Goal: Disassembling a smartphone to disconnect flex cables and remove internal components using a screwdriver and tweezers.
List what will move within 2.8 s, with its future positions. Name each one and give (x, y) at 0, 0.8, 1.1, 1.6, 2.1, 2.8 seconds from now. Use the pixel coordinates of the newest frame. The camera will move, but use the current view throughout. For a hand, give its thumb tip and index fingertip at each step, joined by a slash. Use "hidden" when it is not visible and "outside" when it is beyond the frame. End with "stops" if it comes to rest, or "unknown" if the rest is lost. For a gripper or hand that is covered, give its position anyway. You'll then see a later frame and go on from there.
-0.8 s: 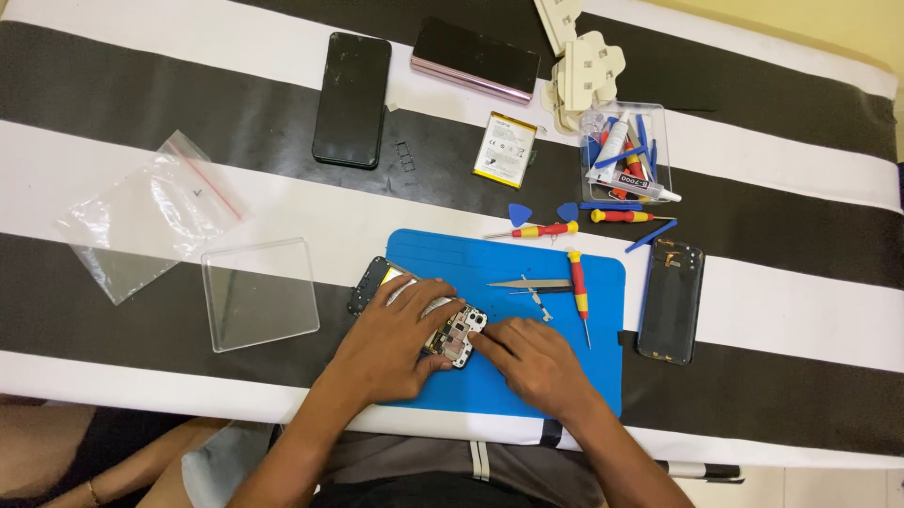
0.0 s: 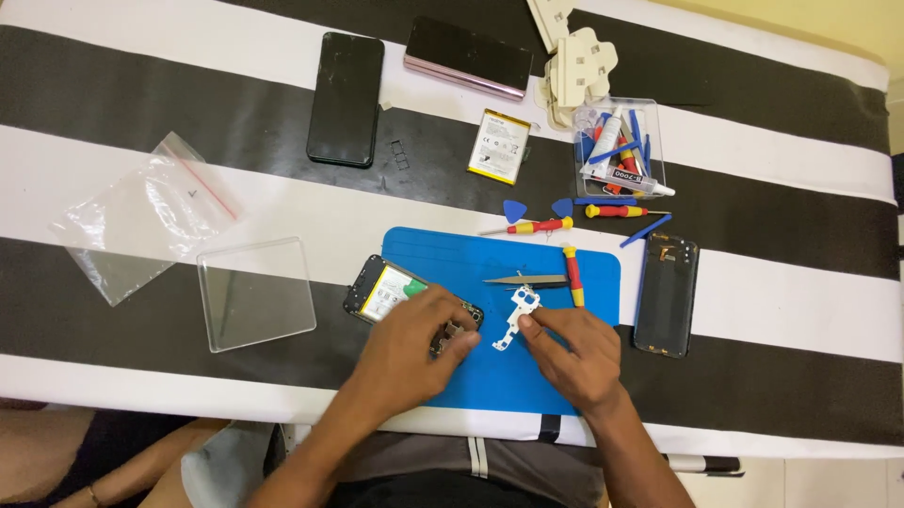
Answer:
white motherboard cover plate: (518, 313) (486, 277) (490, 288) (523, 280) (528, 272) (500, 262)
left hand: (475, 338)/(474, 329) (474, 310)/(474, 324) (477, 316)/(477, 327) (399, 299)/(403, 298) (455, 309)/(463, 291) (470, 263)/(478, 250)
right hand: (530, 324)/(515, 320) (502, 298)/(491, 303) (494, 294)/(490, 306) (528, 283)/(525, 301) (536, 280)/(533, 286) (513, 276)/(513, 271)

